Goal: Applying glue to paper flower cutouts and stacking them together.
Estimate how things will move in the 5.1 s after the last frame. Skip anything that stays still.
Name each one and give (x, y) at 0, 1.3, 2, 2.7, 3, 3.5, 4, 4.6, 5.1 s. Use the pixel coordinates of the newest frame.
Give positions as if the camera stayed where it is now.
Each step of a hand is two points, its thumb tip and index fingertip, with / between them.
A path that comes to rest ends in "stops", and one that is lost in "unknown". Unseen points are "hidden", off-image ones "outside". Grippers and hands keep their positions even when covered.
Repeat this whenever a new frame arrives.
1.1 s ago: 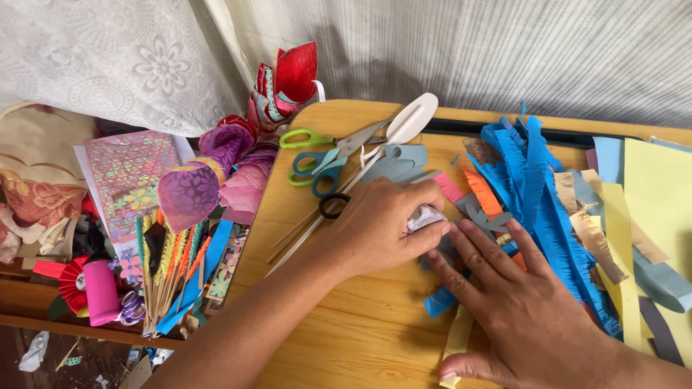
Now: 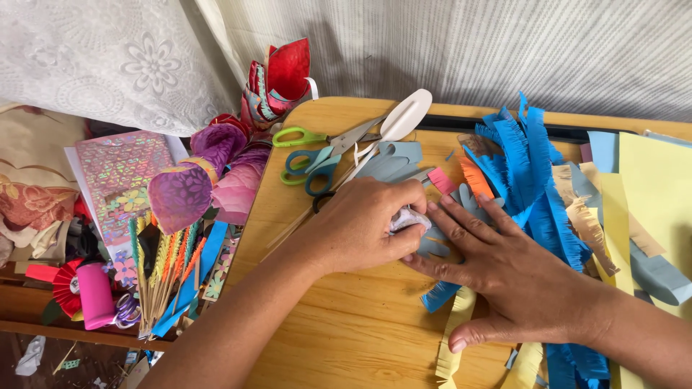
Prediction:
small white glue tube: (409, 220) (410, 219) (407, 218) (420, 236) (425, 241) (412, 226) (416, 232) (414, 228) (401, 218)
light blue paper flower cutout: (434, 240) (429, 241) (427, 243) (420, 250) (416, 254) (415, 247) stops
left hand: (423, 227)/(418, 213) (428, 228)/(418, 215) (419, 226)/(412, 213) (424, 250)/(426, 235) (425, 254)/(433, 238) (413, 239)/(424, 225) (417, 246)/(429, 231) (418, 243)/(428, 227) (402, 231)/(415, 216)
right hand: (443, 350)/(402, 255) (435, 360)/(403, 255) (430, 359)/(404, 256) stops

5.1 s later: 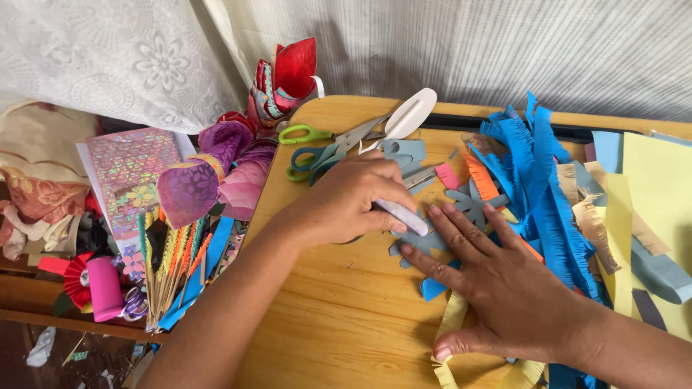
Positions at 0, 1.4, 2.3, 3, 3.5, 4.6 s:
small white glue tube: (403, 215) (409, 206) (394, 216) (426, 215) (435, 220) (441, 224)
light blue paper flower cutout: (417, 242) (418, 242) (414, 250) (413, 252) (412, 255) (408, 261)
left hand: (404, 228)/(417, 213) (415, 223)/(410, 208) (406, 230)/(388, 223) (436, 228)/(422, 212) (438, 232)/(430, 214) (442, 237)/(436, 218)
right hand: (429, 356)/(401, 248) (437, 357)/(398, 256) (443, 383)/(400, 285) (448, 362)/(399, 284) (456, 379)/(399, 283) outside/(399, 281)

